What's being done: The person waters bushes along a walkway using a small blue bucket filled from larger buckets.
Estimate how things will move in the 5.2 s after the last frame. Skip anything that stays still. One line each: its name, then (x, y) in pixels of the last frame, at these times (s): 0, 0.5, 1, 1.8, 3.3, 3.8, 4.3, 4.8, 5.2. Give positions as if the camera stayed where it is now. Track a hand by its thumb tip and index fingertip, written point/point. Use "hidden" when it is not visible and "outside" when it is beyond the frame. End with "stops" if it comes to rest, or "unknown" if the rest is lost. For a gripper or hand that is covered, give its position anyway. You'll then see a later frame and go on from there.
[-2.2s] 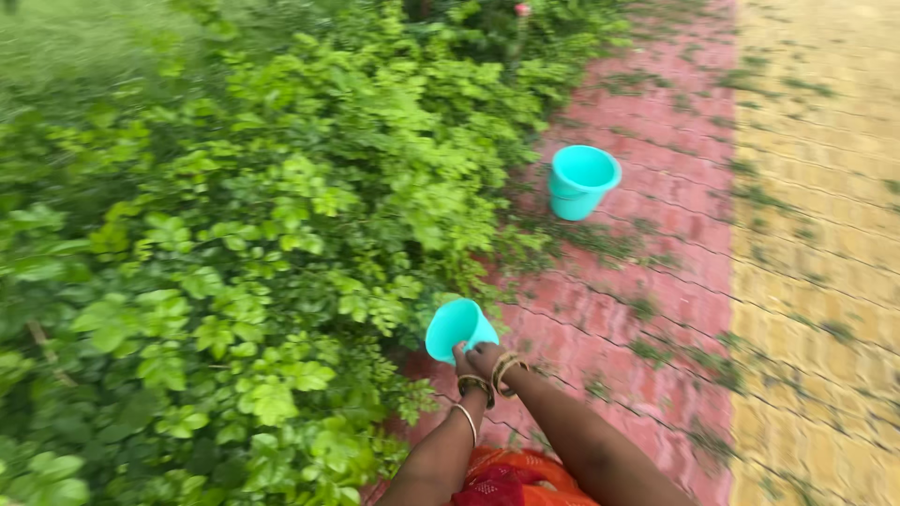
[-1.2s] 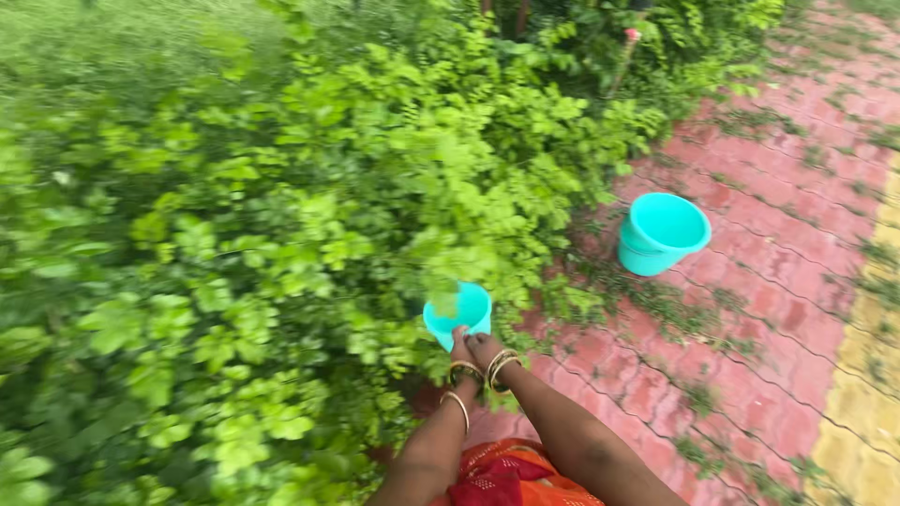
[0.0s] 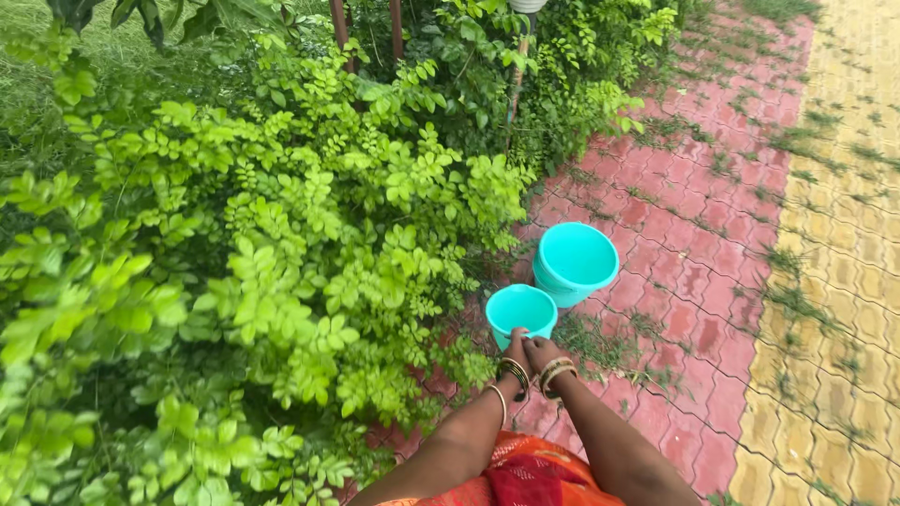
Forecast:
small turquoise plastic bucket: (520, 316) (453, 274) (482, 267) (585, 278) (553, 302) (562, 273) (551, 193) (477, 174) (449, 175)
left hand: (537, 332)/(529, 327) (454, 277)/(469, 278) (487, 265)/(499, 276) (616, 293)/(600, 277) (547, 313)/(547, 300) (584, 269)/(576, 265) (578, 197)/(565, 192) (500, 170)/(484, 162) (460, 165)/(447, 160)
right hand: (521, 334)/(519, 341) (466, 292)/(468, 295) (494, 292)/(492, 286) (596, 300)/(595, 303) (548, 302)/(549, 306) (566, 299)/(564, 295) (570, 210)/(567, 214) (494, 171)/(485, 177) (459, 167)/(452, 168)

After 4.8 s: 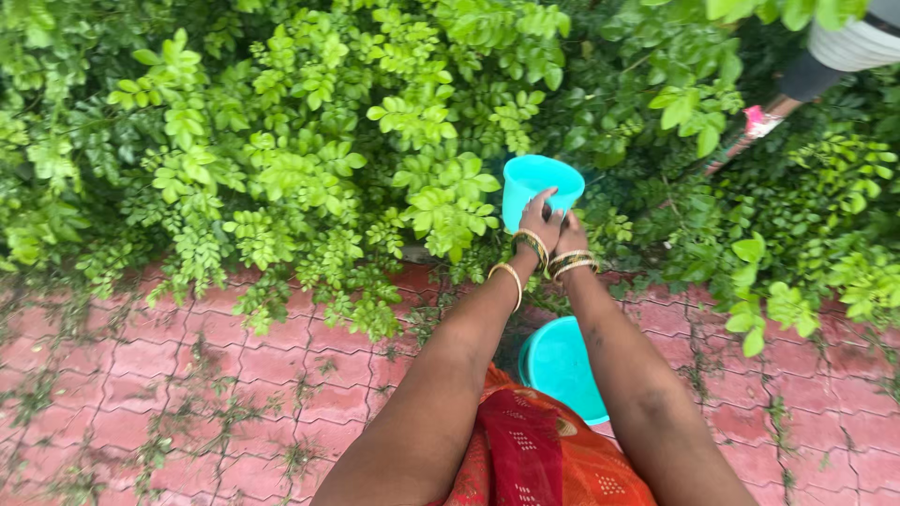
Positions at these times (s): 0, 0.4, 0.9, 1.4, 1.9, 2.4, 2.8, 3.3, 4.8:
small turquoise plastic bucket: (540, 193) (526, 168) (519, 159) (518, 138) (426, 58) (397, 121) (405, 133) (401, 115) (553, 124)
left hand: (561, 212)/(555, 188) (546, 170)/(541, 154) (539, 160)/(535, 147) (534, 154)/(535, 135) (451, 79)/(446, 56) (408, 112)/(402, 99) (411, 113)/(405, 105) (422, 119)/(417, 103) (574, 126)/(574, 111)
right hand: (563, 209)/(552, 204) (541, 170)/(535, 164) (535, 162)/(529, 160) (539, 156)/(531, 157) (454, 90)/(450, 80) (414, 118)/(408, 117) (411, 115)/(405, 118) (429, 130)/(425, 123) (574, 139)/(570, 133)

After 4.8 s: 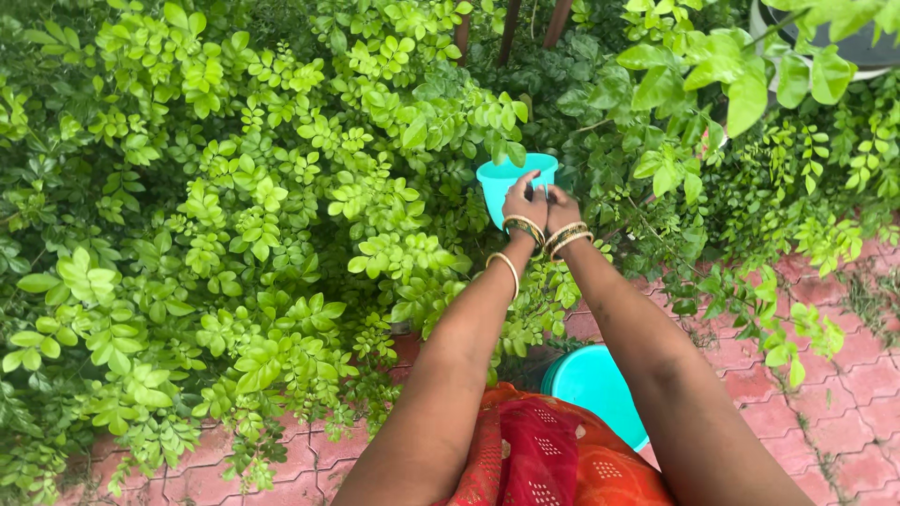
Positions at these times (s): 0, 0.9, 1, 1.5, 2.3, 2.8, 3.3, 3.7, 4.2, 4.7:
small turquoise plastic bucket: (516, 187) (612, 215) (614, 213) (606, 207) (496, 207) (471, 206) (436, 288) (383, 279) (287, 260) (203, 260)
left hand: (541, 188)/(536, 172) (636, 204)/(633, 191) (641, 197)/(636, 184) (632, 216)/(631, 199) (503, 187)/(496, 174) (495, 219)/(491, 199) (460, 291)/(452, 271) (391, 267)/(381, 246) (289, 240)/(283, 221) (221, 251)/(207, 229)
right hand: (540, 194)/(533, 188) (632, 205)/(625, 204) (637, 202)/(631, 200) (622, 222)/(621, 213) (507, 197)/(497, 191) (493, 219)/(488, 211) (466, 289)/(455, 279) (395, 264)/(389, 266) (298, 251)/(290, 254) (223, 256)/(213, 248)

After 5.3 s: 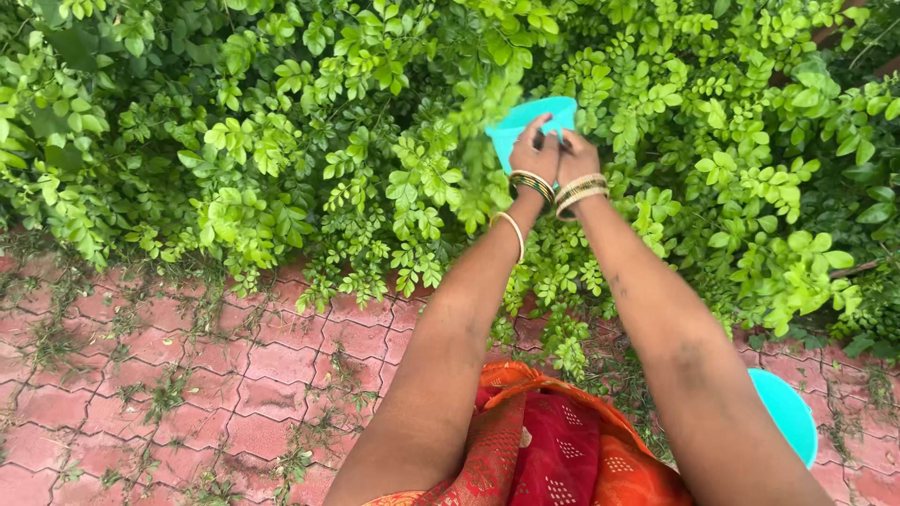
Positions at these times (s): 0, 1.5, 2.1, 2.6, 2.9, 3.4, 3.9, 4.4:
small turquoise plastic bucket: (532, 135) (454, 279) (422, 190) (394, 175) (284, 181) (97, 348) outside outside
left hand: (551, 132)/(545, 115) (467, 294)/(467, 279) (438, 186)/(438, 176) (401, 183)/(404, 172) (310, 189)/(303, 178) (140, 321)/(116, 323) (95, 484)/outside (96, 482)/outside
right hand: (549, 139)/(545, 134) (478, 279)/(470, 285) (442, 168)/(438, 176) (406, 160)/(388, 175) (293, 157)/(292, 178) (80, 316)/(104, 332) outside outside

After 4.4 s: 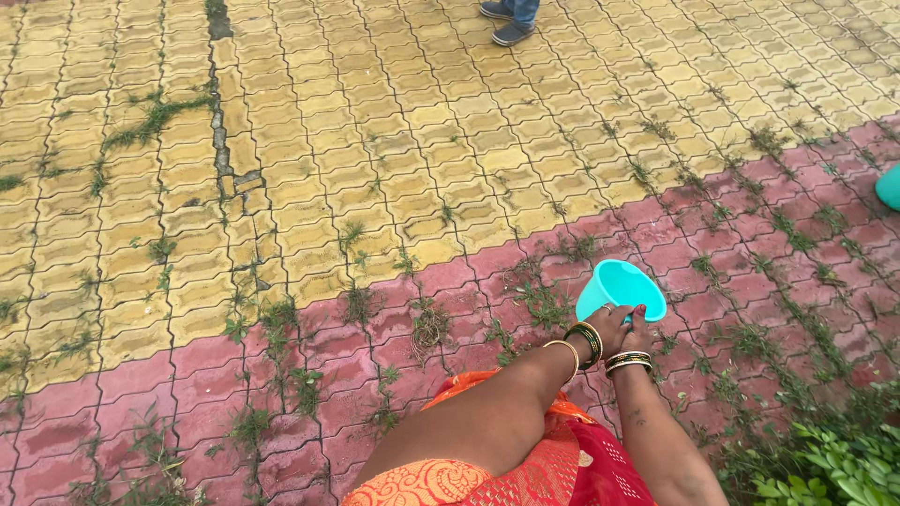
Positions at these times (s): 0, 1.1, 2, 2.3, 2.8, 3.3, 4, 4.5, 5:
small turquoise plastic bucket: (619, 294) (738, 472) outside outside outside outside outside outside outside
left hand: (629, 328)/(631, 306) outside/(747, 494) outside outside outside outside outside outside outside
right hand: (647, 297)/(622, 300) (771, 503)/(734, 474) outside outside outside outside outside outside outside

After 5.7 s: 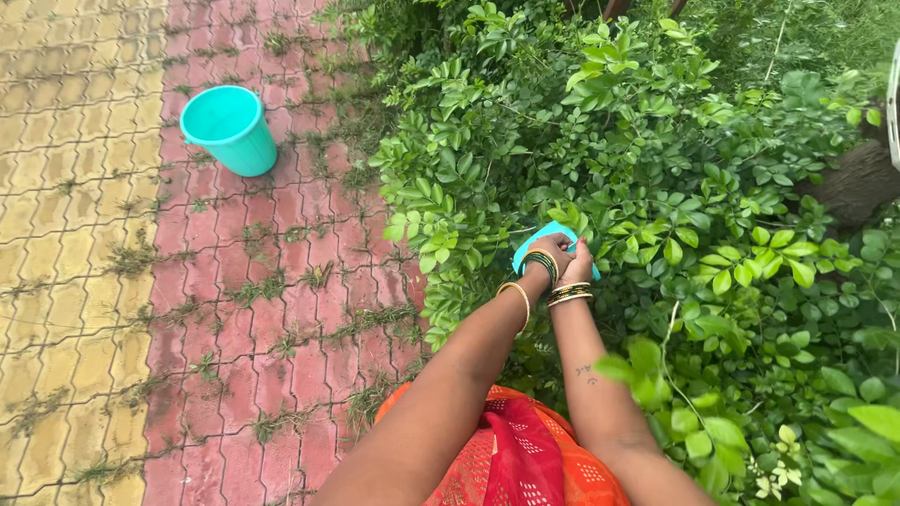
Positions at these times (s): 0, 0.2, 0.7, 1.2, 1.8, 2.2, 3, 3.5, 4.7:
small turquoise plastic bucket: (553, 252) (549, 239) (519, 175) (498, 147) (503, 126) (519, 96) outside (484, 79) (471, 40)
left hand: (581, 253)/(568, 247) (576, 247)/(566, 238) (540, 177)/(532, 176) (517, 148)/(512, 145) (530, 138)/(529, 130) (512, 103)/(512, 98) outside/(473, 2) (507, 75)/(501, 75) (488, 37)/(478, 39)
right hand: (588, 234)/(570, 241) (582, 227)/(565, 234) (546, 163)/(531, 169) (525, 137)/(512, 145) (542, 128)/(524, 125) (513, 88)/(510, 95) outside (510, 68)/(498, 70) (490, 23)/(478, 32)

